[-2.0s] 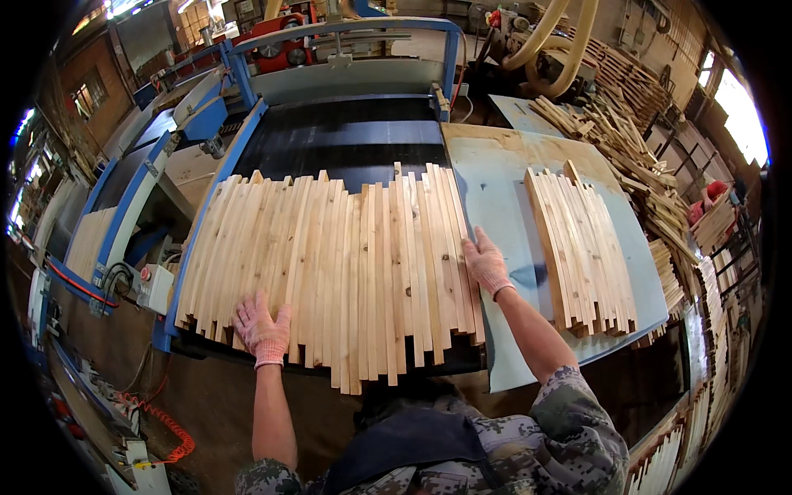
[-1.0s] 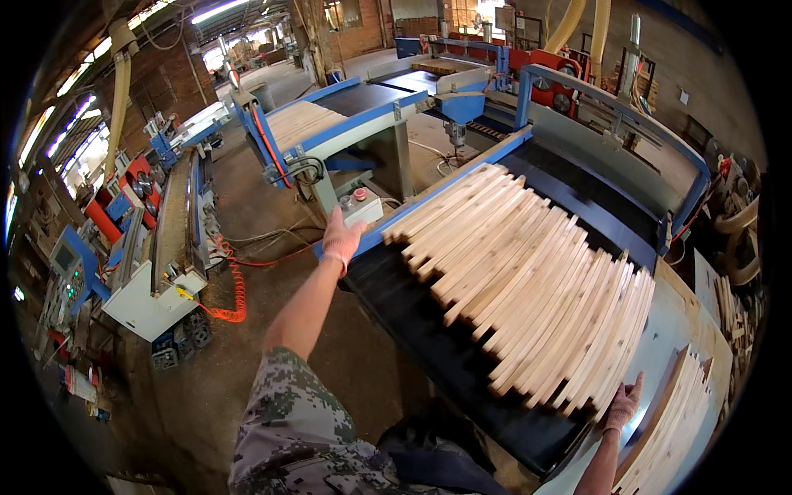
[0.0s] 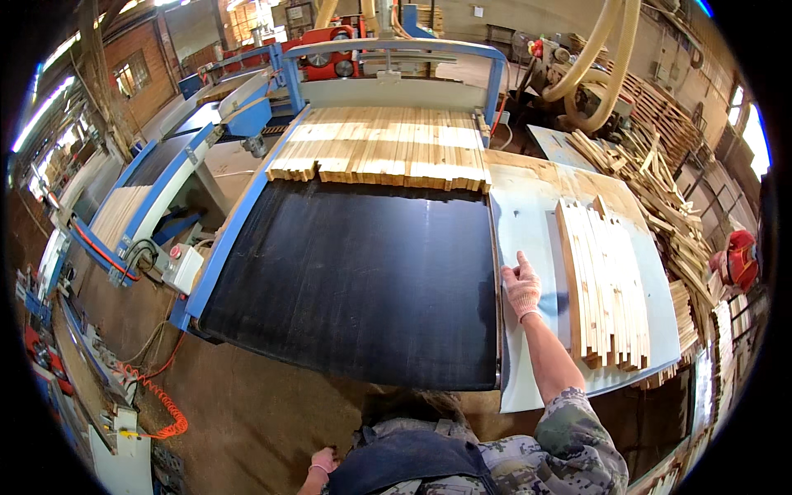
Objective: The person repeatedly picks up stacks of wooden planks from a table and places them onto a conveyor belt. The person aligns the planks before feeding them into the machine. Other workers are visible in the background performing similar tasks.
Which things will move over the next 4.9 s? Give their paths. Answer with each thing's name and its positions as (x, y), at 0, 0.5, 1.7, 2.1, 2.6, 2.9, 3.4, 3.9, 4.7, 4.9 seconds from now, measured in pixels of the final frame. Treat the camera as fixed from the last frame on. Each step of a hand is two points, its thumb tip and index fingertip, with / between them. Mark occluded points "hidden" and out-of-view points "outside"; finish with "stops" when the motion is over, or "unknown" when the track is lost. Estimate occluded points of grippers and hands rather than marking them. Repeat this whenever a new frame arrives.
small batch of wooden planks: (606, 282) (606, 282) (606, 282) (606, 282) hidden hidden hidden hidden (589, 286) (586, 286)
left hand: (331, 441)/(337, 445) (347, 435)/(347, 439) (363, 427)/(363, 427) (361, 440)/(363, 440) (368, 430)/(366, 431) (363, 428)/(364, 430) (363, 431)/(365, 431) (367, 441)/(367, 442) (491, 355)/(490, 343) (529, 345)/(517, 323)
right hand: (505, 269)/(520, 254) (505, 270)/(519, 255) (514, 260)/(524, 245) (513, 259)/(522, 244) (527, 251)/(527, 243) (532, 243)/(523, 241) (535, 240)/(522, 238) (523, 253)/(524, 240) (627, 286)/(638, 290) (624, 287)/(629, 297)

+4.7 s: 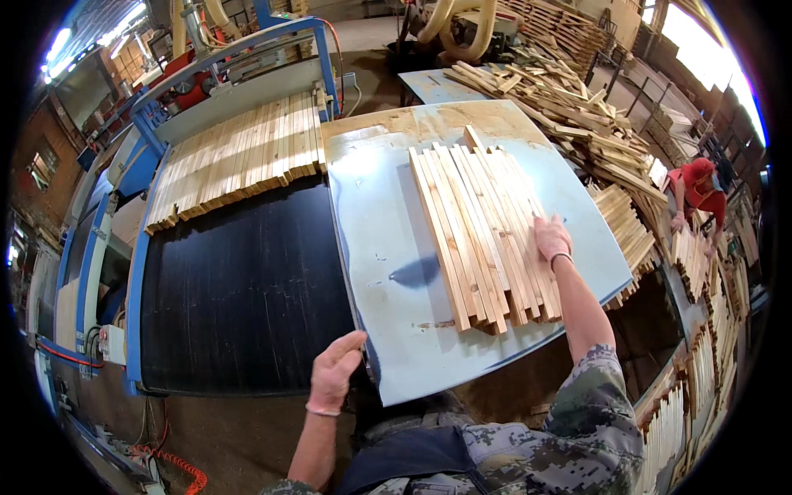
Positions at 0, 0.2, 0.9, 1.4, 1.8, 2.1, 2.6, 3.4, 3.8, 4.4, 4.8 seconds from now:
small batch of wooden planks: (485, 233) (482, 234) (439, 240) stops
left hand: (359, 352)/(361, 336) (411, 326)/(394, 304) (414, 326)/(391, 297) (447, 344)/(446, 309) (555, 413)/(554, 396) (575, 412)/(573, 397) (597, 367)/(590, 357) (620, 324)/(612, 317) (629, 315)/(619, 309) (652, 308)/(644, 306) (654, 274)/(641, 282)
right hand: (537, 218)/(556, 217) (534, 221)/(547, 229) (495, 233)/(509, 231) (539, 402)/(529, 407) (501, 474)/(496, 477) (541, 459)/(537, 459) (549, 446)/(544, 450) (597, 385)/(589, 390) (621, 370)/(613, 375) (680, 348)/(677, 353) (687, 325)/(686, 331)

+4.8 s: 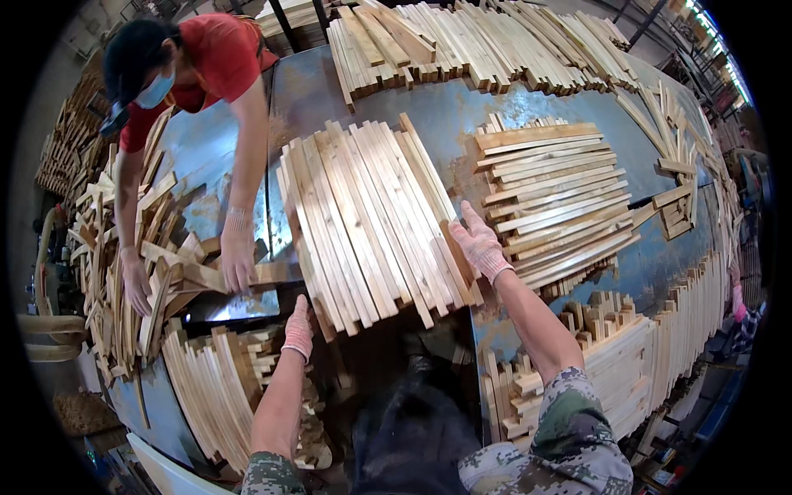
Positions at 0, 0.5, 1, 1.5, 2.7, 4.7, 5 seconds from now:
large stack of wooden planks: (375, 225) (372, 233) (369, 263) (373, 269) (238, 426) outside (222, 490)
left hand: (300, 295)/(314, 300) (305, 278)/(324, 283) (295, 284)/(315, 286) (302, 285)/(314, 286) (241, 490)/(248, 477) outside outside
right hand: (452, 225)/(466, 205) (447, 232)/(455, 216) (439, 257)/(433, 264) (433, 264)/(428, 266) (278, 403)/(281, 374) (203, 456)/(193, 451) (191, 424)/(185, 414)

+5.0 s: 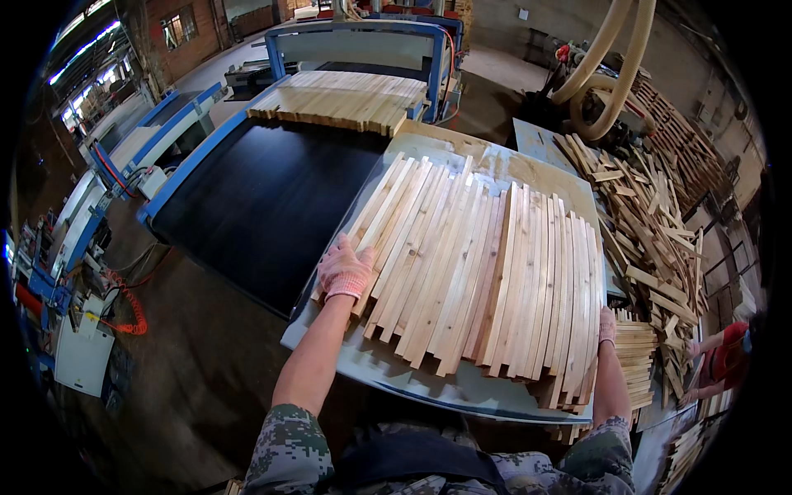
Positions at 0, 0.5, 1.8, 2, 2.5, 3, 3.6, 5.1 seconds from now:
narrow bundle of wooden planks: hidden hidden (537, 281) (536, 283) (462, 241) (259, 225) (222, 209) (202, 178)
wide bundle of wooden planks: hidden hidden hidden hidden hidden (424, 251) (424, 251) (435, 269)
left hand: (370, 250)/(338, 235) (363, 252)/(333, 237) (525, 297)/(490, 268) (528, 297)/(496, 266) (429, 261)/(406, 225) (224, 233)/(231, 217) (205, 201)/(197, 196) (348, 264)/(345, 231)
right hand: (595, 310)/(599, 305) (590, 301)/(593, 313) (580, 290)/(587, 306) (586, 290)/(586, 308) (528, 255)/(537, 274) (296, 224)/(314, 235) (237, 215)/(248, 222) (490, 371)/(519, 376)

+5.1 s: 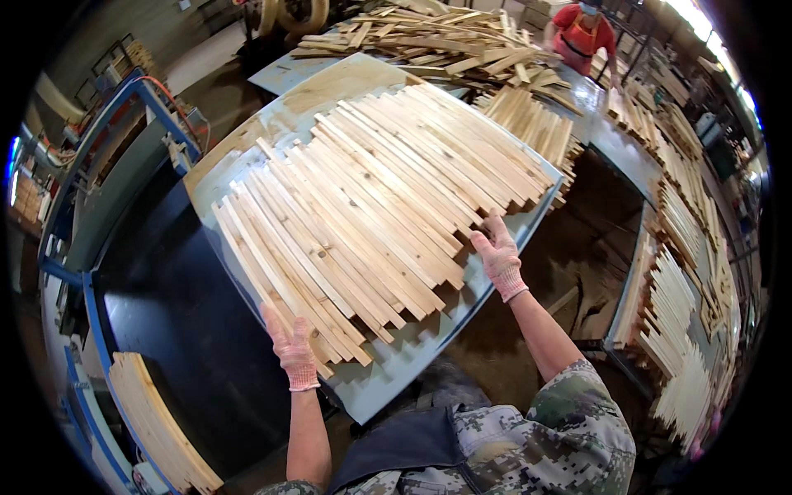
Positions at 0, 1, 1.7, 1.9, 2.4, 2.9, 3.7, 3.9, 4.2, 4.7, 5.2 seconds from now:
wide bundle of wooden planks: (346, 235) (315, 255) (227, 352) (216, 363) stops
handful of wooden planks: hidden (393, 168) (393, 168) (393, 168) (423, 160) (401, 161) (232, 316) (221, 319) stops
single wooden plank: hidden hidden hidden hidden hidden hidden (246, 297) (255, 290) (275, 279) (320, 239) (332, 230)
left hand: (300, 319)/(264, 304) (276, 340)/(232, 330) (199, 425)/(176, 426) (194, 434)/(177, 433) (186, 427)/(170, 425) (193, 430)/(176, 429) (197, 426)/(176, 426) (196, 425)/(174, 425) (194, 435)/(175, 435) (159, 475)/(148, 487) (159, 472)/(144, 480)
right hand: (474, 235)/(490, 212) (367, 199)/(394, 204) (234, 341)/(249, 318) (268, 338)/(270, 298) (474, 218)/(517, 192) (449, 214)/(473, 170) (265, 340)/(263, 292) (271, 317)/(271, 281) (303, 294)/(296, 265) (354, 250)/(352, 220) (364, 239)/(355, 211)

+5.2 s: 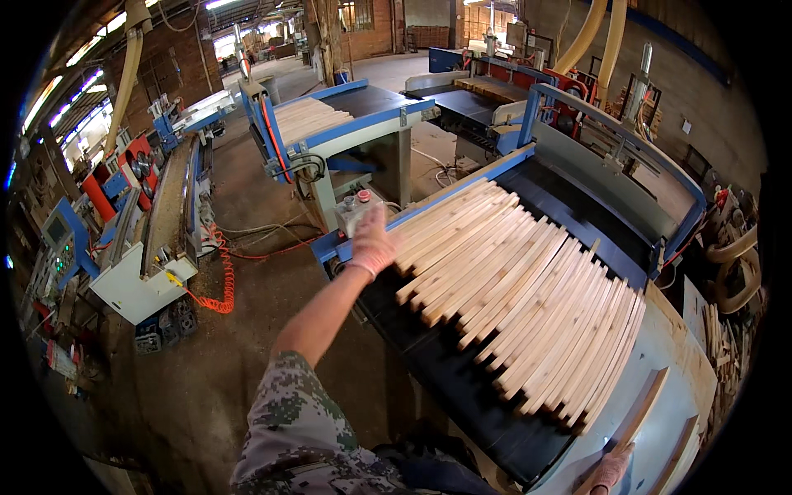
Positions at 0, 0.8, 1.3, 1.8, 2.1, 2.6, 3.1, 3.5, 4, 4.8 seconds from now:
single wooden plank: (629, 433) (634, 435) (624, 432) (624, 432) (628, 433) (626, 421) (633, 415) (629, 426) hidden hidden
small stack of wooden planks: (681, 458) (681, 458) (681, 458) hidden (661, 478) (639, 438) (640, 437) (637, 448) (637, 448) hidden
left hand: (400, 235)/(380, 202) (570, 470)/(576, 464) (585, 469)/(595, 444) (596, 468)/(603, 438) (604, 454)/(609, 426) (607, 441)/(609, 411) (608, 419)/(612, 394) (624, 428)/(633, 406) outside unknown

